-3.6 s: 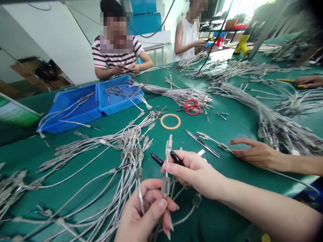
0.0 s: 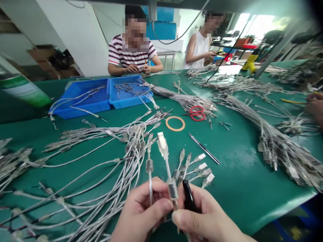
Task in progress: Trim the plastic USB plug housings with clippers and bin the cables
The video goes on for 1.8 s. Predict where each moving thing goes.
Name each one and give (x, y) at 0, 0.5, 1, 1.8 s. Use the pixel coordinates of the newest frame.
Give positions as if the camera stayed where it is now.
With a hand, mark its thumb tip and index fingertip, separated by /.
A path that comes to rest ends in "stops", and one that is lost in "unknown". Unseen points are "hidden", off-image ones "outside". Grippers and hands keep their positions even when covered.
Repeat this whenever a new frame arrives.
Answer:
black-handled clippers: (187, 200) (181, 199) (184, 200) (184, 201)
silver USB cable with clear plug: (149, 167) (143, 167) stops
left hand: (173, 198)/(171, 198) (169, 202)/(160, 204) (167, 204)/(162, 201) (165, 200)/(161, 203)
right hand: (179, 224)/(182, 214) (170, 220)/(175, 215) (173, 221)/(175, 216) (171, 206)/(165, 223)

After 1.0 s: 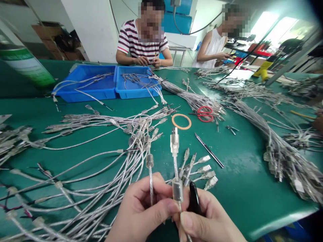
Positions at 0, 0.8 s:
right hand: (183, 223)/(182, 217) (181, 206)/(173, 223)

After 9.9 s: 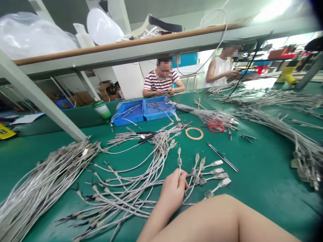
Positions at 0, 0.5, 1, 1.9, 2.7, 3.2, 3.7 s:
silver USB cable with clear plug: (180, 163) (180, 160) (180, 152) (198, 153) (199, 156) (200, 156) (199, 164)
left hand: (188, 173)/(189, 181) (182, 165)/(185, 172) (183, 159)/(184, 164) (201, 163)/(198, 166) (201, 165)/(203, 170) unknown

